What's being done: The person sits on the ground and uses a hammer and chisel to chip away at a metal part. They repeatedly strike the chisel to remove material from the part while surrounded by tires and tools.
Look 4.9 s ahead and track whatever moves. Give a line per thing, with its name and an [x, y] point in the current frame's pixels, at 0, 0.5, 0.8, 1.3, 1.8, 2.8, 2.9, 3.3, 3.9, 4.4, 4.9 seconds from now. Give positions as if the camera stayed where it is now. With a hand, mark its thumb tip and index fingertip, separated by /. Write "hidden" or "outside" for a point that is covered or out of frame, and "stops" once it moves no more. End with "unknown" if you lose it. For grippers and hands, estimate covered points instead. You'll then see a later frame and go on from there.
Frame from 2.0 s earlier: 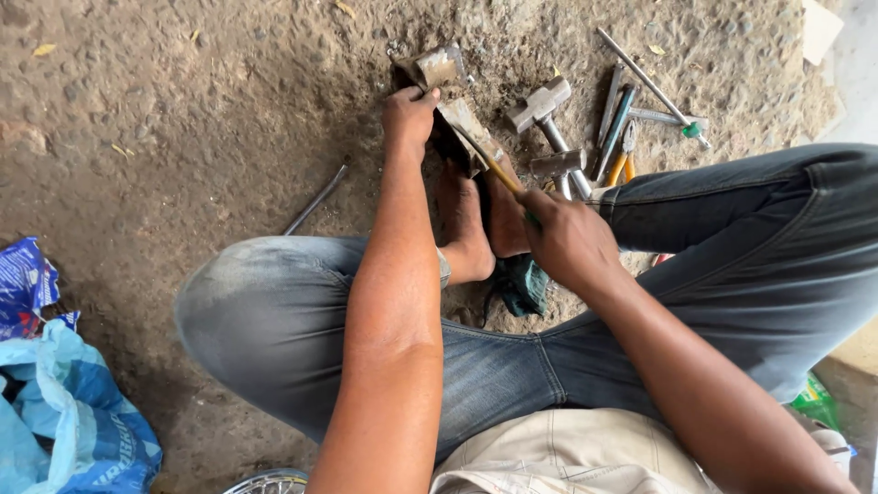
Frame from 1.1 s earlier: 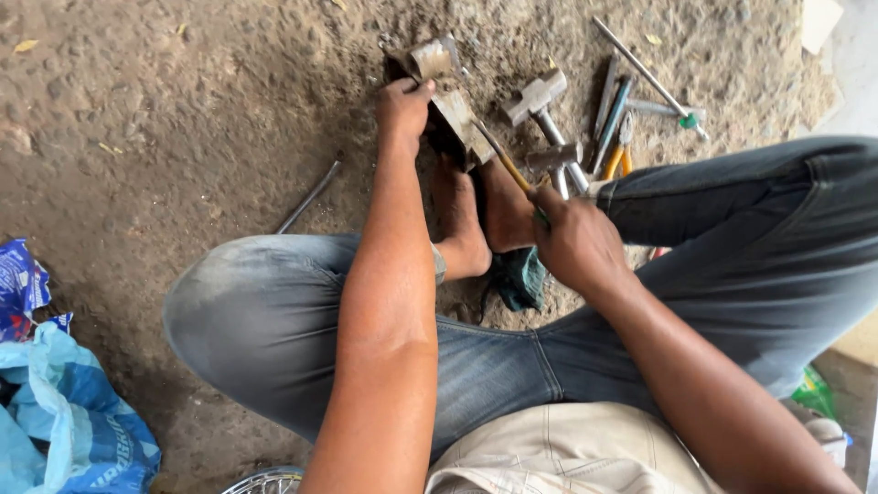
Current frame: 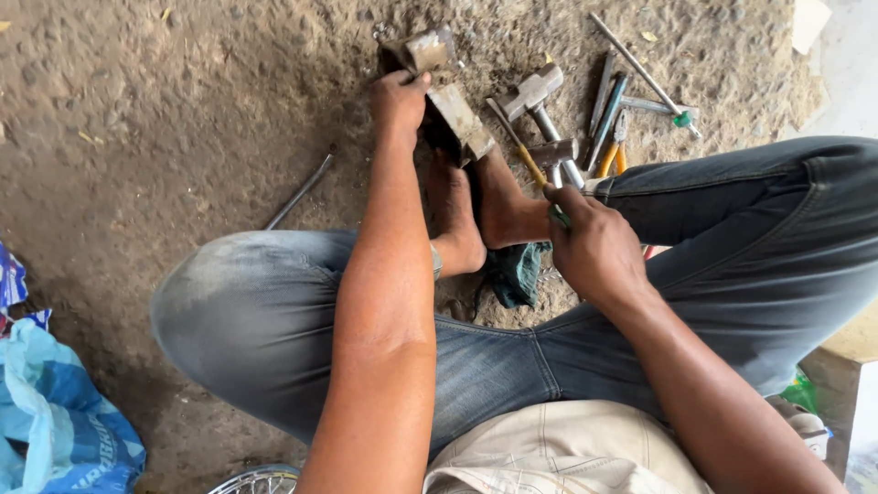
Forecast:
yellow-handled screwdriver-style chisel: [530, 161] [508, 182] [507, 176] [485, 140] [482, 149] [502, 164] [499, 150] [500, 154] [503, 165] [496, 158] [485, 157]
left hand: [427, 81]/[416, 80] [428, 74]/[416, 76] [429, 68]/[413, 65] [428, 74]/[415, 73] [428, 72]/[420, 75] [430, 77]/[416, 76] [432, 75]/[419, 74] [430, 77]/[419, 75] [430, 78]/[422, 78] [427, 76]/[412, 74] [407, 59]/[421, 88]
right hand: [558, 226]/[555, 206] [533, 224]/[531, 214] [528, 216]/[524, 194] [510, 191]/[508, 175] [506, 194]/[504, 171] [525, 213]/[524, 191] [519, 197]/[520, 178] [520, 201]/[520, 180] [528, 218]/[524, 198] [513, 214]/[518, 187] [510, 208]/[510, 188]

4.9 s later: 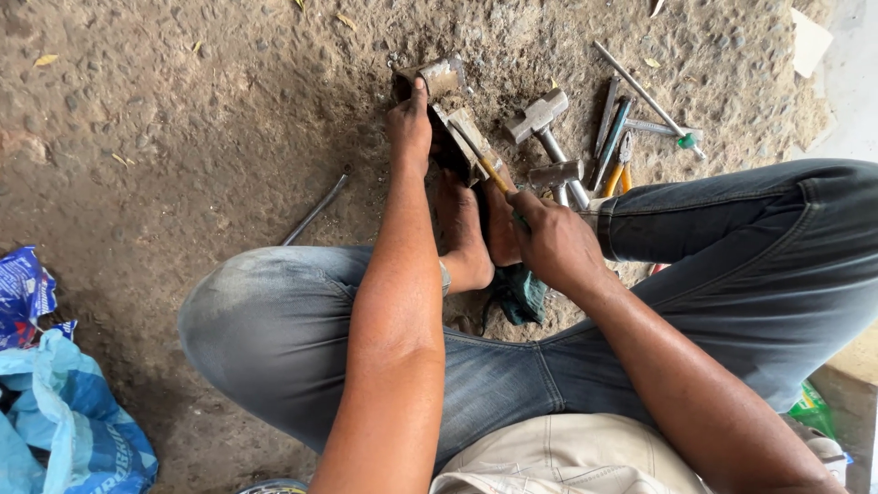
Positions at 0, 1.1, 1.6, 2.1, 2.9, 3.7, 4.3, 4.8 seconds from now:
yellow-handled screwdriver-style chisel: [491, 172] [483, 178] [486, 185] [486, 183] [496, 197] [489, 186] [496, 183] [490, 188]
left hand: [415, 83]/[429, 109] [437, 115]/[422, 118] [437, 123]/[422, 121] [445, 127]/[425, 122] [432, 152]/[419, 154] [419, 149]/[393, 136] [433, 146]/[424, 156] [419, 150]/[408, 156]
right hand: [517, 219]/[516, 201] [485, 233]/[499, 210] [509, 257]/[517, 176] [497, 235]/[504, 222] [508, 222]/[514, 206] [502, 233]/[496, 214] [513, 232]/[512, 206] [498, 255]/[497, 215]

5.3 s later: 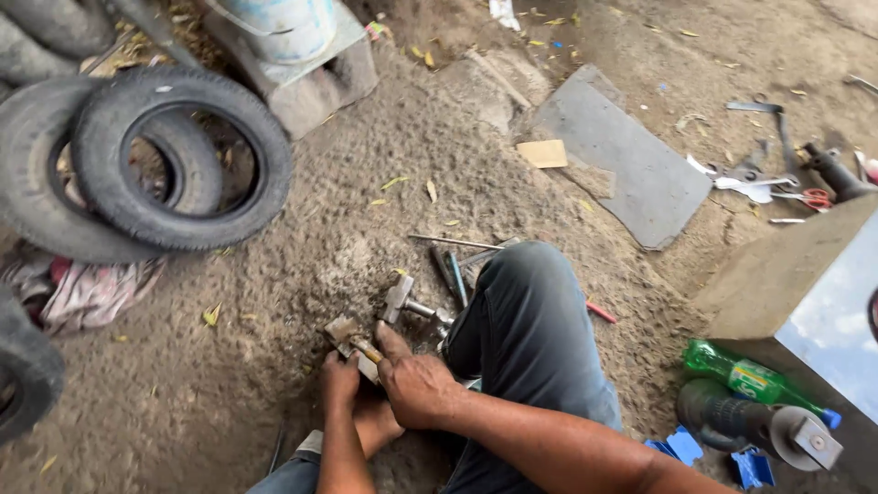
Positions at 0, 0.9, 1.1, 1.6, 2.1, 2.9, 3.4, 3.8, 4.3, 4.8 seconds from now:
yellow-handled screwdriver-style chisel: [372, 353] [380, 372] [390, 364] [386, 350] [386, 362] stops
left hand: [359, 353]/[347, 351] [358, 343]/[349, 342] [357, 343]/[358, 338] [355, 335]/[353, 335] [352, 339]/[344, 340] [340, 340]/[344, 341] [356, 343]/[346, 343] [356, 343]/[340, 342] [357, 346]/[341, 345] [352, 350]/[338, 348]
right hand: [396, 391]/[388, 363] [407, 386]/[408, 374] [426, 414]/[417, 381] [411, 370]/[404, 353] [427, 410]/[402, 345] [410, 388]/[410, 376] [428, 417]/[405, 352] [428, 419]/[410, 365] [404, 399]/[408, 370] [403, 391]/[403, 364]

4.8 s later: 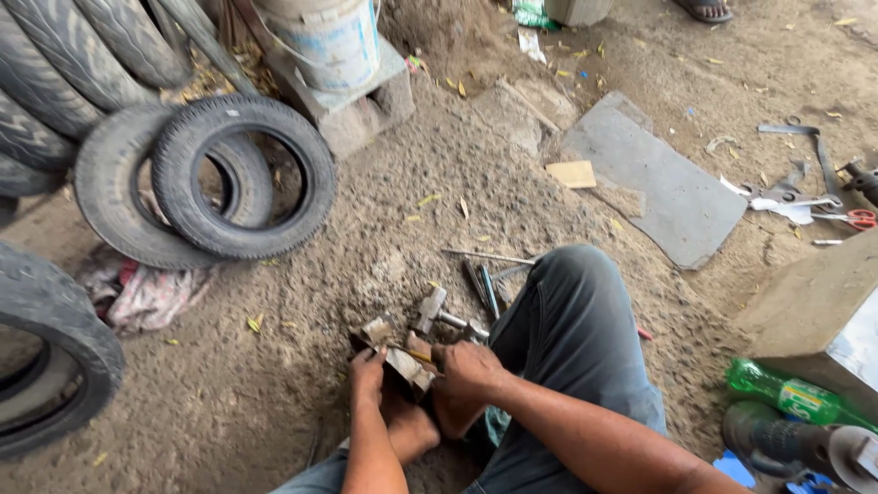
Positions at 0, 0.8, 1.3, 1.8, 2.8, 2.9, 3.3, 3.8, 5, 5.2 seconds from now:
right hand: [437, 383]/[438, 358] [441, 375]/[438, 370] [436, 367]/[428, 364] [419, 390]/[415, 373] [452, 406]/[434, 357] [449, 399]/[432, 354] [440, 387]/[438, 366] [444, 391]/[432, 357] [423, 393]/[420, 330] [424, 395]/[426, 334]

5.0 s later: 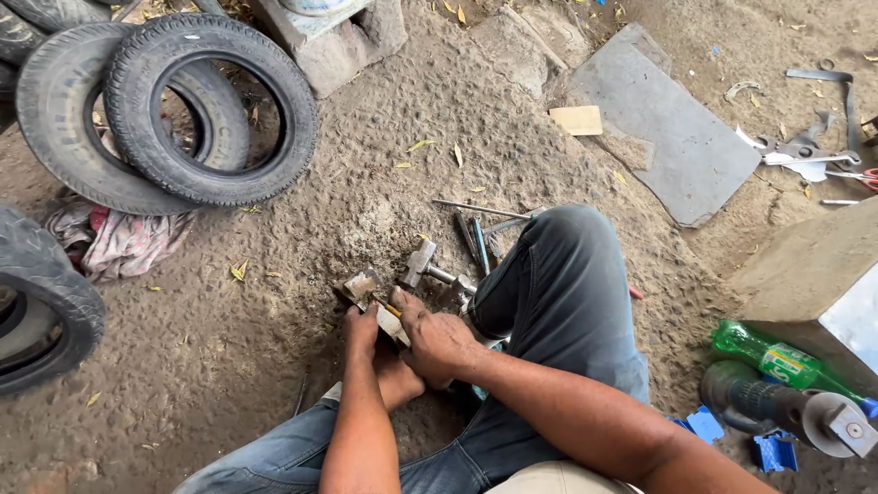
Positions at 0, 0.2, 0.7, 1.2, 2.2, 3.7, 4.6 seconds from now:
right hand: [406, 355]/[405, 290] [407, 356]/[411, 295] [412, 357]/[416, 312] [415, 359]/[418, 309] [409, 359]/[406, 292] [415, 358]/[412, 293] [419, 358]/[413, 295]

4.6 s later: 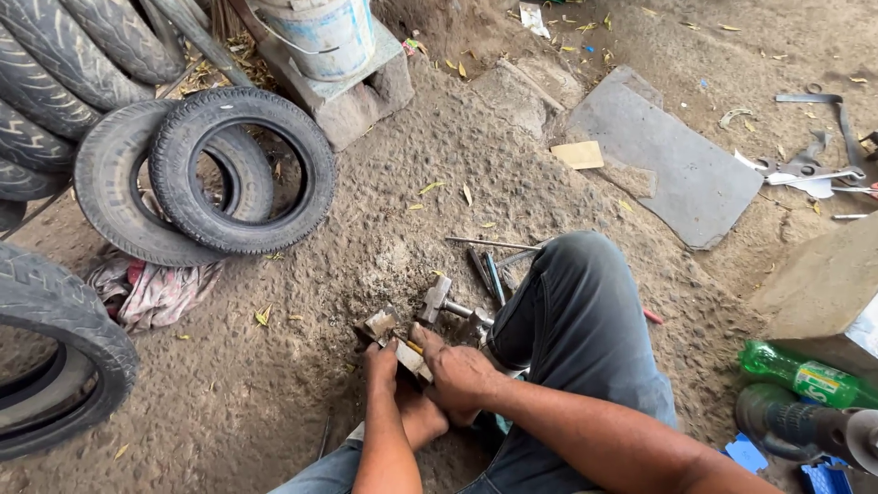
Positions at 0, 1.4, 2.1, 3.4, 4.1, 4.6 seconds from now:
left hand: [395, 338]/[393, 336] [393, 330]/[389, 333] [388, 330]/[385, 338] [409, 337]/[407, 343] stops
right hand: [436, 390]/[430, 327] [457, 398]/[432, 319] [449, 372]/[451, 364] [415, 376]/[420, 362] [423, 385]/[431, 368] [422, 360]/[420, 355]

